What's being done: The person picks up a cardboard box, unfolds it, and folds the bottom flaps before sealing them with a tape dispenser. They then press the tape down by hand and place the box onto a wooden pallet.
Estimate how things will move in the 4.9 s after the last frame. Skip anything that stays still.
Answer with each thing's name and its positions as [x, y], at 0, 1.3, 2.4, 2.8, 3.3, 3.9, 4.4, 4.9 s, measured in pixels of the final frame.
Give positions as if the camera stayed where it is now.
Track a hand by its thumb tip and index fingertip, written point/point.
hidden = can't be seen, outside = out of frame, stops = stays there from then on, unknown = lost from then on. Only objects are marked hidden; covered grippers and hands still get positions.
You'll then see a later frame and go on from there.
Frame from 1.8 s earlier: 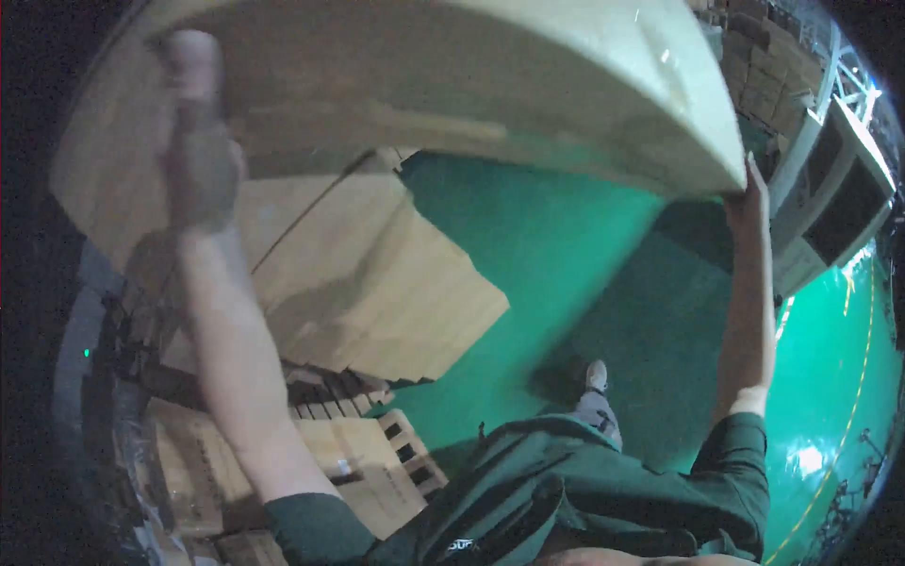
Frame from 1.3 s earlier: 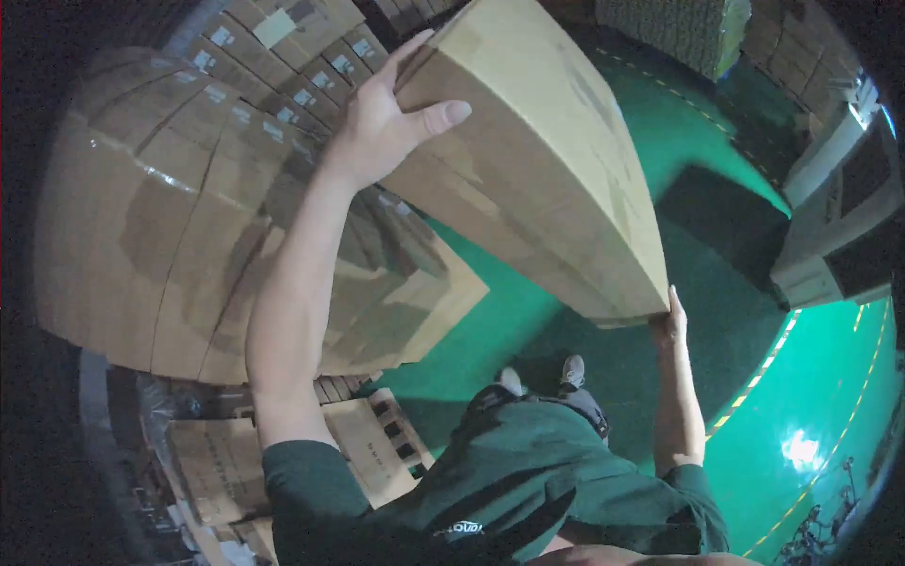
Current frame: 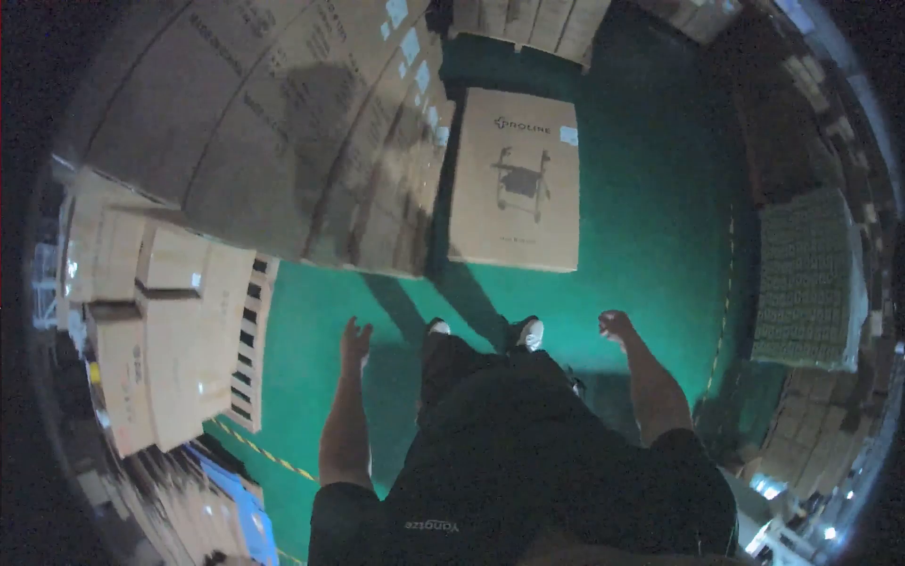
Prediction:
left hand: [370, 328]/[363, 318] [417, 380]/[413, 380] [547, 427]/[541, 431] [465, 456]/[457, 444] [371, 535]/[378, 531] [342, 515]/[349, 514] [238, 551]/[243, 549] [260, 536]/[261, 537]
right hand: [599, 313]/[599, 315] [592, 279]/[592, 278] [622, 211]/[619, 209] [464, 431]/[473, 426] [357, 512]/[362, 508] [208, 476]/[211, 471] [151, 499]/[153, 497] [127, 510]/[122, 503]

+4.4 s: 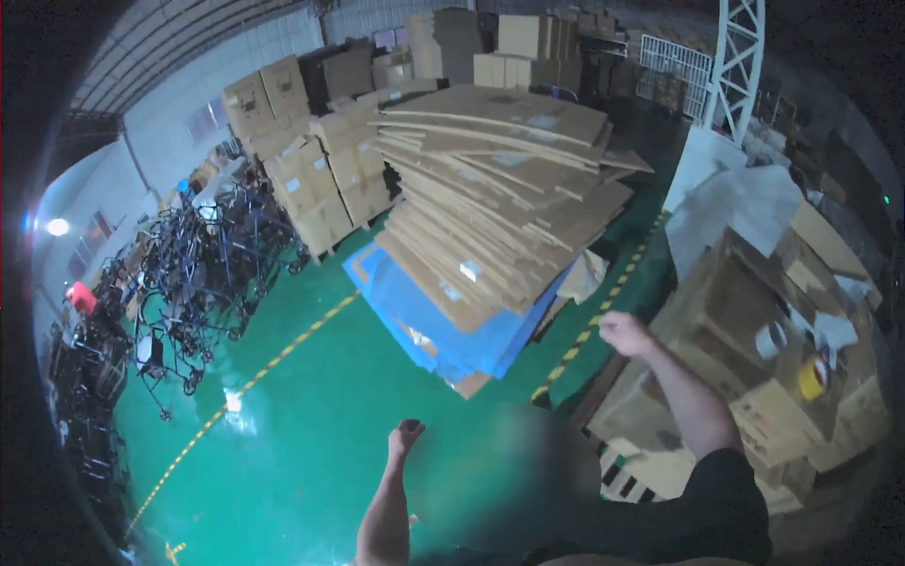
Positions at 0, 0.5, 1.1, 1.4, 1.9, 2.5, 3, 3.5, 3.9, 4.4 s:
foldable printed cardboard box: [498, 113] [498, 113] [498, 113] [498, 113] [498, 113] [498, 113] [498, 113] [509, 132] [508, 133] [502, 129]
left hand: [420, 431]/[418, 432] [430, 473]/[429, 478] [429, 339]/[429, 349] [434, 355]/[430, 367] [429, 400]/[433, 409] [442, 339]/[438, 348] [451, 425]/[454, 435] [472, 188]/[467, 197] [510, 164]/[506, 175] [543, 168]/[538, 176]
right hand: [603, 329]/[600, 333] [544, 135]/[555, 130] [519, 153]/[526, 141] [510, 154]/[513, 144] [535, 142]/[520, 137] [541, 153]/[547, 147] [541, 153]/[542, 143] [553, 156]/[553, 154] [570, 138]/[581, 145] [517, 144]/[521, 128]

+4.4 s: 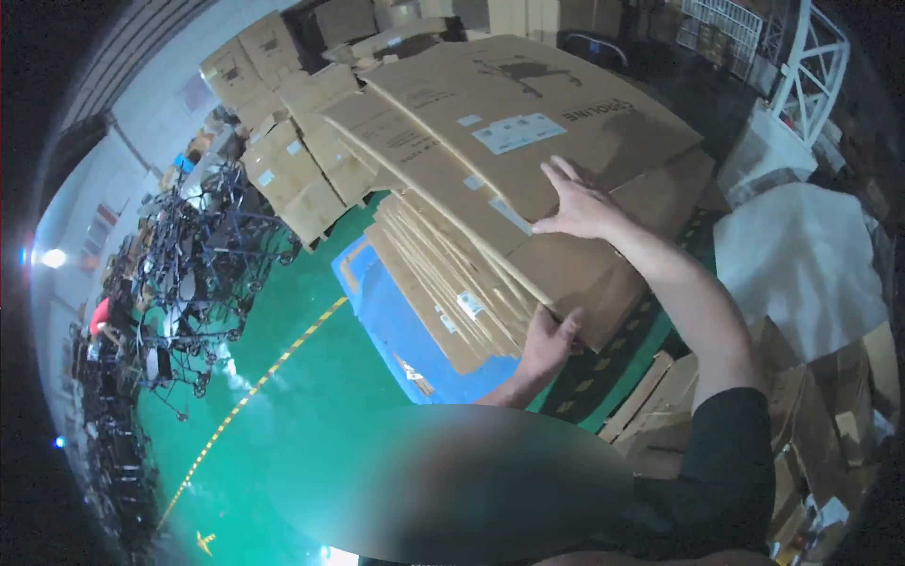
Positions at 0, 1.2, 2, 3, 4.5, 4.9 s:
foldable printed cardboard box: [516, 156] [184, 372] outside outside outside outside
left hand: [578, 307]/[568, 304] [215, 448]/[250, 400] outside outside outside outside
right hand: [538, 228]/[548, 180] [141, 508]/[155, 514] outside outside outside outside

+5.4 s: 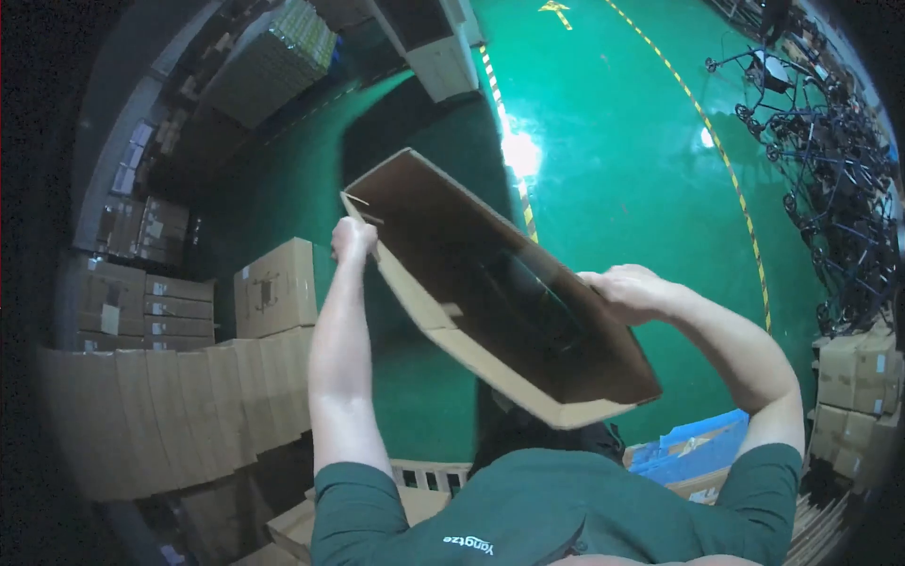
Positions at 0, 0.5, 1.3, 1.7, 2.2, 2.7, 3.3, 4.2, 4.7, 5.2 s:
foldable printed cardboard box: [495, 290] [551, 311] [556, 325] [559, 332] [564, 315] [587, 353] [510, 361] [429, 529] [422, 531] [418, 532]
left hand: [371, 235]/[362, 233] [390, 258]/[387, 250] [433, 267]/[440, 256] [446, 314]/[448, 275] [463, 286]/[471, 270] [555, 314]/[574, 272] [499, 306]/[499, 301] [459, 513]/[464, 502] [422, 507]/[447, 508] [432, 512]/[446, 517]
right hand: [597, 298]/[580, 289] [661, 305]/[662, 275] [668, 406]/[671, 407] [608, 443]/[632, 420] [620, 393]/[642, 398] [678, 386]/[691, 387] [612, 434]/[622, 433] outside stops

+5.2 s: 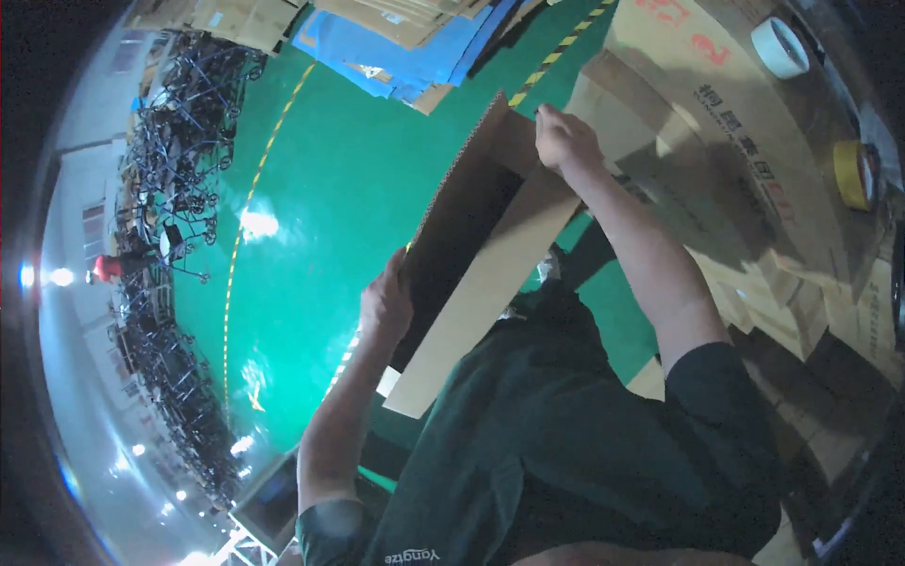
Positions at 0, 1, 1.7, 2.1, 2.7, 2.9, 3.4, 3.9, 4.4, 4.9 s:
foldable printed cardboard box: [467, 255] [479, 274] [468, 290] [466, 285] [473, 276] [471, 280] [474, 247] [479, 243] [482, 245] [472, 260]
left hand: [399, 276]/[404, 254] [415, 332]/[389, 320] [376, 365]/[353, 362] [370, 352]/[348, 348] [455, 334]/[420, 297] [451, 330]/[425, 302] [469, 331]/[428, 288] [470, 337]/[430, 291] [455, 325]/[429, 292] [470, 336]/[429, 290]
right hand: [547, 122]/[549, 132] [497, 146]/[504, 121] [508, 139]/[518, 116] [521, 126]/[534, 106] [524, 117]/[533, 99] [521, 121]/[525, 105] [559, 148]/[567, 132] [551, 147]/[565, 139] [881, 203]/[888, 205] [862, 184]/[862, 177]

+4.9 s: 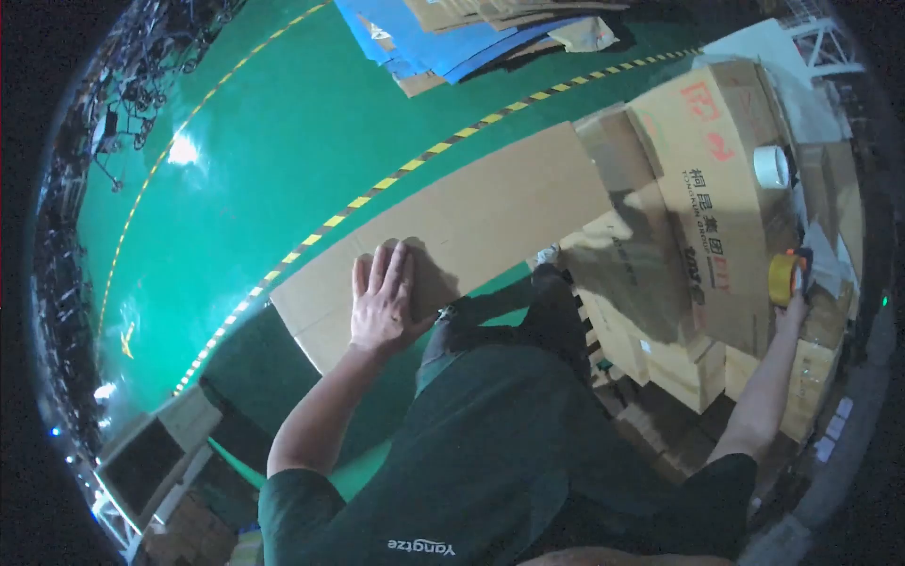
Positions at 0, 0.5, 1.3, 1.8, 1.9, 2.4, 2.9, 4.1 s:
foldable printed cardboard box: [445, 241] [435, 245] [424, 242] [430, 257] [430, 257] [430, 257] [430, 257] [421, 267]
blue and orange tape dispenser with yellow tape: [789, 276] [624, 217] [444, 218] [443, 209] [447, 211] [454, 248] stops
left hand: [437, 314]/[410, 252] [436, 314]/[412, 256] [380, 147]/[397, 189] [398, 171]/[401, 180] [405, 183]/[410, 181] [401, 180]/[405, 199] [417, 187]/[412, 198] [432, 324]/[420, 272]
right hand: [795, 273]/[795, 270] [644, 245]/[649, 211] [453, 262]/[434, 212] [453, 255]/[424, 204] [454, 259]/[423, 206] [470, 295]/[446, 245] [455, 297]/[450, 241] [444, 283]/[455, 242]

